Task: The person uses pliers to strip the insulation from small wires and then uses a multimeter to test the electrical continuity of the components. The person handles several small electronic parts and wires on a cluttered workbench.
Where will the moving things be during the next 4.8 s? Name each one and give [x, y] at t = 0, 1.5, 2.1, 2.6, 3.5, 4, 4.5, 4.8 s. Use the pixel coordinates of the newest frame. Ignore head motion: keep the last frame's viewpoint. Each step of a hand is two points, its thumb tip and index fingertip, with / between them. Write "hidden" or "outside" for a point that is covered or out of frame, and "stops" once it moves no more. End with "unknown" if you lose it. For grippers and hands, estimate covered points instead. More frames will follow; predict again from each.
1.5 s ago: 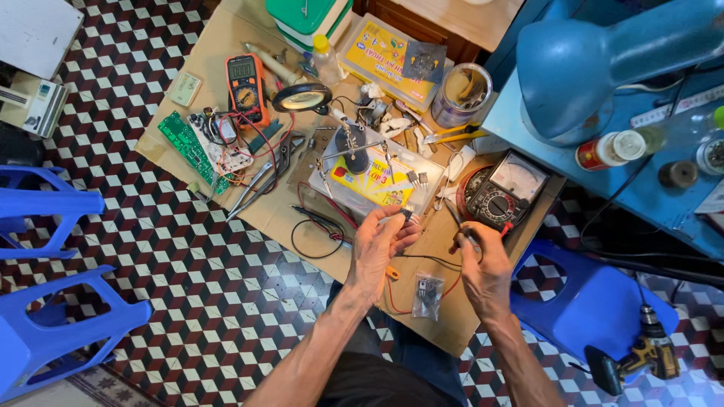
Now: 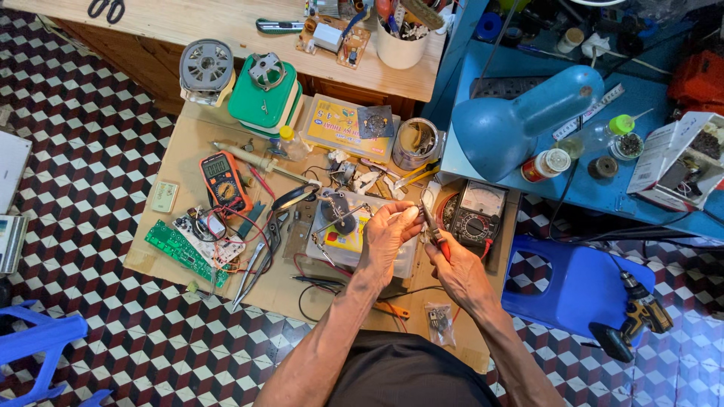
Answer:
red and black needle-nose pliers: [437, 235] [437, 256] [440, 261] [440, 266] [436, 270] stops
right hand: [427, 246]/[429, 237] [436, 263]/[421, 268] [438, 269]/[420, 271] [439, 270]/[423, 276] [434, 277]/[417, 280] stops

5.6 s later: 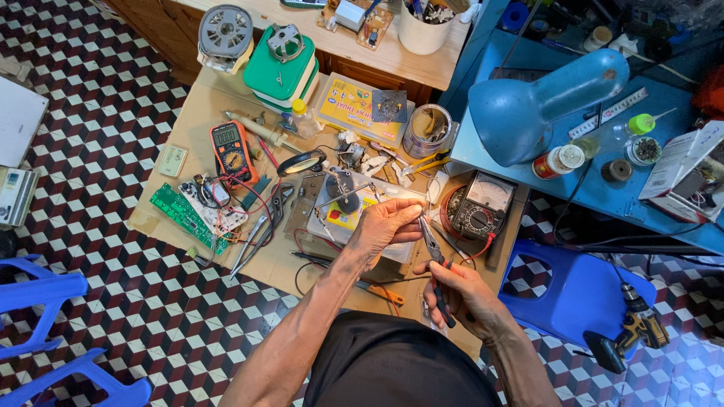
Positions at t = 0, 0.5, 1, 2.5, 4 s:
red and black needle-nose pliers: [436, 258] [435, 256] [433, 256] [437, 254] [430, 222]
small black transistor with metal legs: [422, 211] [422, 210] [419, 210] [408, 206] [414, 196]
left hand: [415, 208]/[422, 204] [416, 207]/[424, 204] [412, 205]/[418, 207] [399, 201]/[398, 197] [404, 198]/[403, 193]
right hand: [436, 264]/[418, 272] [436, 265]/[417, 270] [431, 262]/[410, 268] [430, 262]/[425, 268] [420, 228]/[424, 234]

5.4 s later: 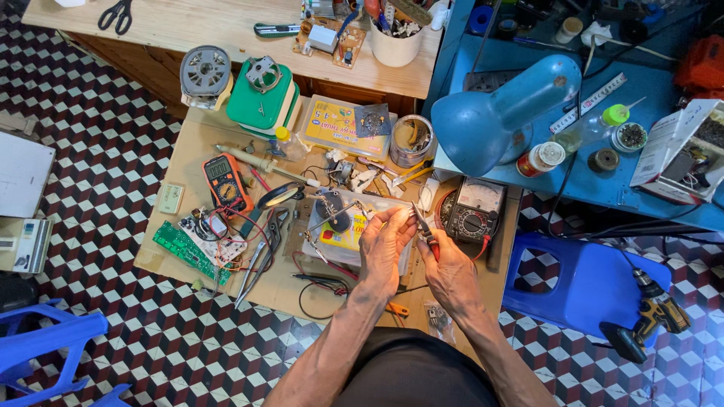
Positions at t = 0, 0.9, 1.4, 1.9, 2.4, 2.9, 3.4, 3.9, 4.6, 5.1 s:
red and black needle-nose pliers: [429, 237] [436, 240] [434, 239] [437, 244] [434, 245] [432, 248] [434, 265] [430, 266] [430, 270] [419, 276]
small black transistor with metal legs: [411, 211] [408, 208] [413, 213] [420, 216] [416, 218] [416, 223] [406, 220] [405, 227] [408, 226] [397, 218]
left hand: [400, 214]/[398, 211] [397, 211]/[400, 202] [405, 216]/[408, 209] [412, 222]/[416, 213] [407, 222]/[412, 214] [407, 224]/[411, 219] [393, 216]/[402, 208] [397, 221]/[405, 212] [399, 224]/[407, 215] [385, 223]/[398, 210]
right hand: [421, 245]/[426, 238] [425, 247]/[424, 251] [424, 247]/[423, 241] [424, 250]/[424, 256] [424, 253]/[425, 250] [421, 254]/[426, 256] [432, 272]/[420, 276] [428, 271]/[416, 279] [426, 274]/[417, 286] [419, 280]/[399, 288]

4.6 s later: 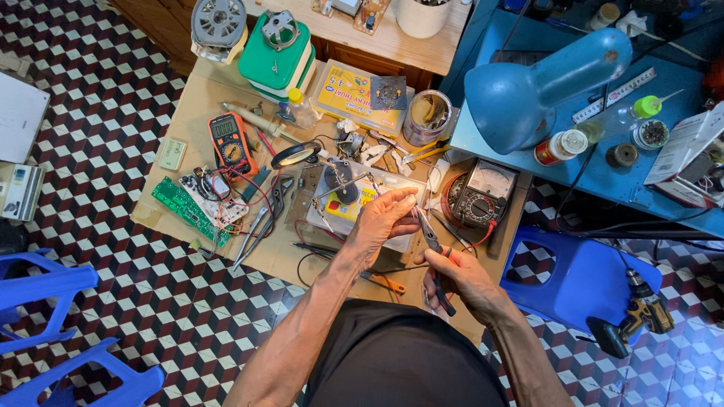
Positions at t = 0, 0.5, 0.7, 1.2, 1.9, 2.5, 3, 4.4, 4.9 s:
small black transistor with metal legs: [416, 203] [407, 193] [408, 193] [408, 188] [408, 189] [406, 187] [412, 192] [421, 197] [418, 199]
left hand: [408, 200]/[416, 192] [395, 198]/[408, 186] [397, 196]/[409, 186] [399, 194]/[411, 181] [400, 195]/[411, 183] [397, 188]/[409, 180] [400, 192]/[405, 189] [413, 196]/[418, 191] [412, 195]/[412, 195]
right hand: [431, 252]/[420, 264] [426, 256]/[403, 263] [426, 255]/[404, 262] [425, 246]/[401, 254] [426, 245]/[406, 256] [437, 254]/[411, 258] [431, 250]/[431, 258] [432, 253]/[435, 253] [434, 257]/[433, 260]

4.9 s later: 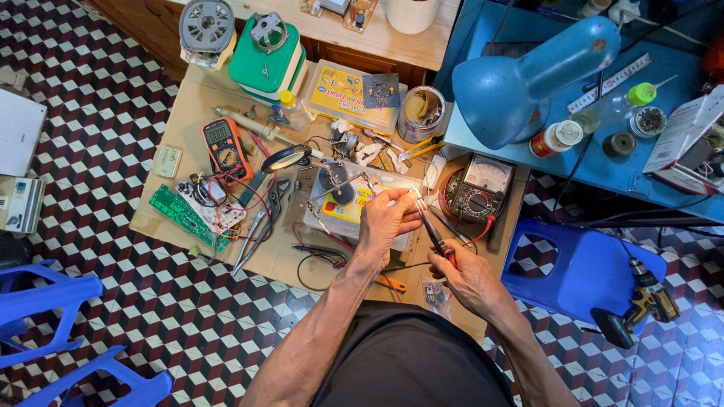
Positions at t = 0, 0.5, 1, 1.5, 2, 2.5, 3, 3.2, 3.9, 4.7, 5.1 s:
red and black needle-nose pliers: [440, 245] [437, 243] [437, 241] [438, 248] [436, 251] [436, 249] [449, 278] [450, 273] [465, 264] stops
small black transistor with metal legs: [417, 198] [416, 196] [415, 196] [416, 202] [414, 205] [417, 204] [410, 217] [404, 233] [497, 322] outside [401, 364]
left hand: [411, 194]/[411, 193] [412, 195]/[413, 194] [411, 195]/[412, 193] [406, 195]/[411, 196] [406, 194]/[408, 198] [408, 197]/[411, 200] [397, 211]/[399, 213] [390, 231]/[392, 224] [461, 295]/[459, 292] [467, 375]/[465, 376] [400, 298]/[399, 305]
right hand: [434, 256]/[434, 258] [432, 252]/[435, 253] [431, 253]/[435, 257] [430, 255]/[427, 261] [438, 256]/[422, 266] [435, 253]/[421, 264] [444, 275]/[441, 296] [446, 276]/[449, 285] [469, 318]/[476, 307] outside/[494, 378] [416, 313]/[411, 305]

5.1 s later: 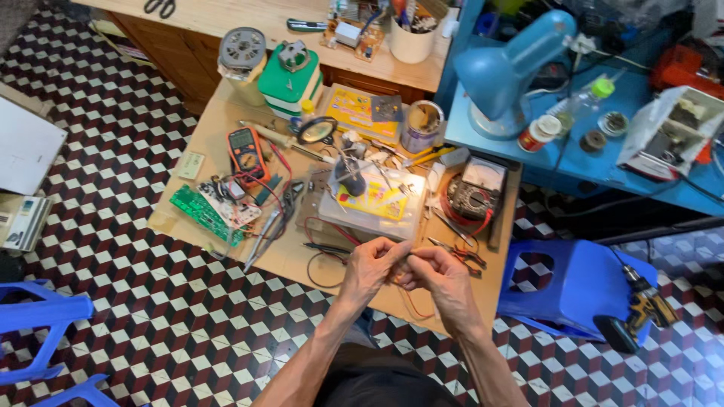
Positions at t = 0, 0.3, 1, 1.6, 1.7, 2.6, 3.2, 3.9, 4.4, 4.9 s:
red and black needle-nose pliers: [460, 254] [460, 254] [460, 254] [460, 254] [460, 254] [446, 251] [437, 248] [389, 269] [370, 233] [372, 228]
small black transistor with metal legs: [407, 258] [392, 194] [384, 181] [384, 178] stops
left hand: [403, 245]/[402, 259] [383, 184]/[385, 194] [384, 185]/[386, 191] [384, 182]/[386, 189] [383, 182]/[386, 189] [371, 199]/[375, 198] [355, 269]/[361, 276] [385, 196]/[387, 205] [380, 193]/[383, 203] [382, 191]/[383, 201]
right hand: [418, 259]/[413, 257] [407, 203]/[405, 206] [402, 196]/[400, 199] [400, 196]/[395, 198] [399, 196]/[395, 199] [448, 214]/[443, 218] [447, 259]/[451, 243] [379, 260]/[367, 272] [358, 226]/[359, 232] [361, 221]/[365, 228]

